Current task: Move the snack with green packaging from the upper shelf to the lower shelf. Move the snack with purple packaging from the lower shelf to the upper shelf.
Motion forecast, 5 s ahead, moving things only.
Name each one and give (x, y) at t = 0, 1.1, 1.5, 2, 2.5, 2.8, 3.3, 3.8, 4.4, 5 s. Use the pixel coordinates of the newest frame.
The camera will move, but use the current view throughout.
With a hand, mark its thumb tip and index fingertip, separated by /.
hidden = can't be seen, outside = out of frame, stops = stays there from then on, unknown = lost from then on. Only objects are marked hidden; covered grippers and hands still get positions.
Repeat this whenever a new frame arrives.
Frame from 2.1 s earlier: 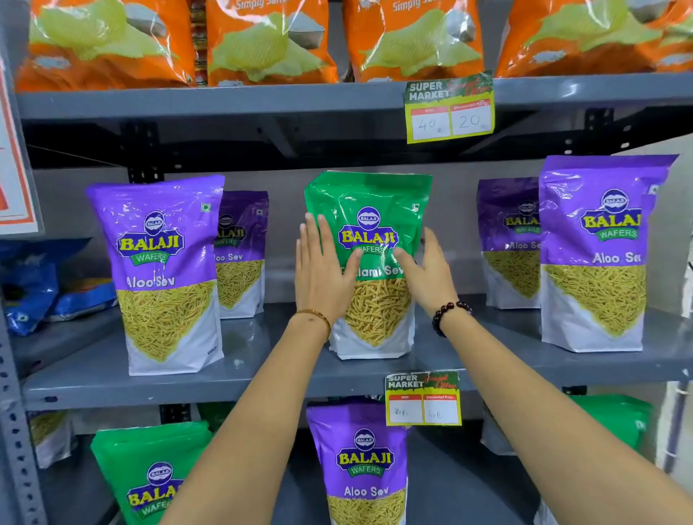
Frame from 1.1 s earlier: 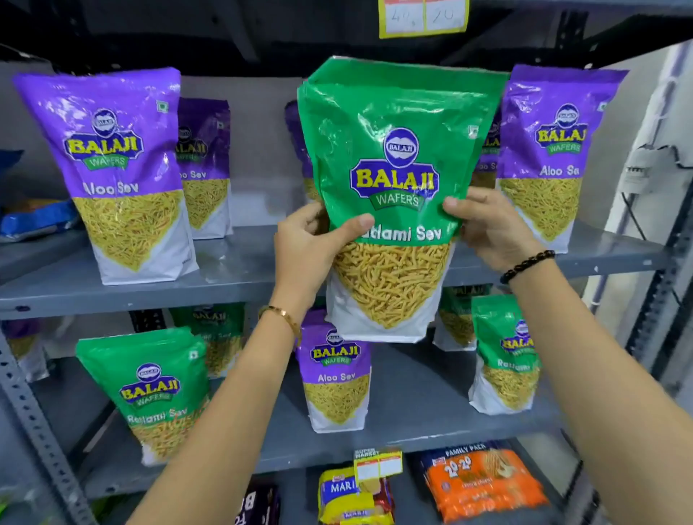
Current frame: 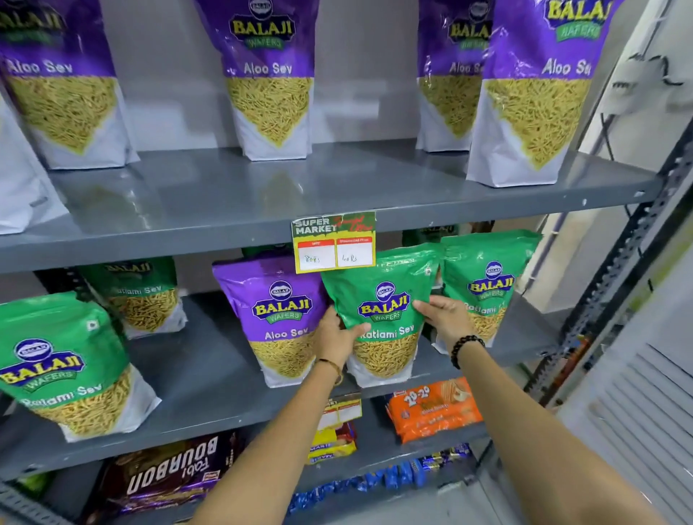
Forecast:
purple Balaji Aloo Sev snack pouch: (279, 322) (279, 322) (280, 321) (276, 329) (232, 364) (188, 335) (177, 87) (258, 79) (266, 82) (266, 84)
left hand: (374, 328)/(358, 308) (307, 379)/(294, 384) (273, 355)/(241, 342) (272, 364)/(257, 348) (230, 405)/(207, 376) (177, 385)/(157, 340) (135, 128)/(122, 112) (230, 115)/(227, 106) (261, 186)/(242, 151) (261, 187)/(244, 153)
right hand: (408, 304)/(409, 305) (352, 365)/(363, 364) (302, 345)/(333, 322) (297, 351)/(303, 329) (267, 382)/(270, 351) (238, 352)/(242, 322) (232, 102)/(262, 77) (306, 93)/(318, 78) (308, 190)/(300, 152) (304, 197)/(302, 157)

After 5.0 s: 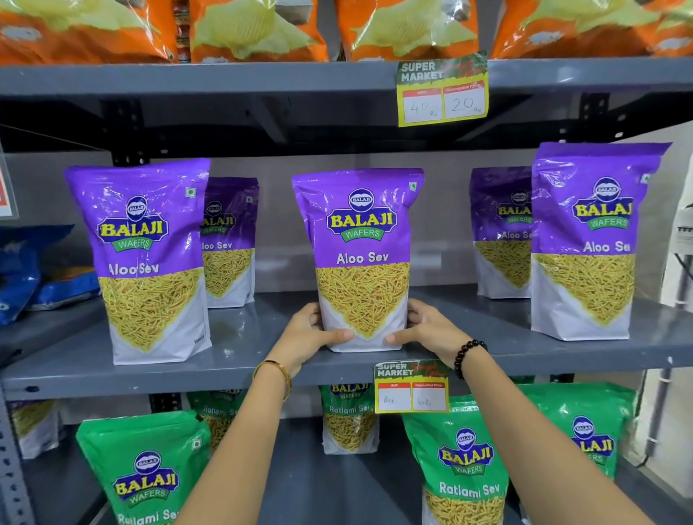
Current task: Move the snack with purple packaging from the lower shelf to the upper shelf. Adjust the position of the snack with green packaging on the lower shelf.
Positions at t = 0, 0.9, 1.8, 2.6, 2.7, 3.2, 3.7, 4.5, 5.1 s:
green Balaji Ratlami Sev snack pouch: (460, 474) (460, 474) (460, 474) (462, 468) (458, 468) (361, 465) (350, 467) stops
left hand: (353, 335)/(340, 307) (352, 337)/(334, 309) (364, 376)/(348, 350) (452, 504)/(435, 492) (445, 503)/(428, 490) (357, 504)/(337, 485) outside/(326, 516) outside/(325, 523) outside/(325, 524)
right hand: (385, 343)/(383, 309) (386, 345)/(383, 310) (481, 355)/(490, 336) (485, 493)/(489, 464) (479, 494)/(483, 469) (382, 499)/(388, 472) outside/(376, 507) outside/(380, 517) outside/(380, 517)

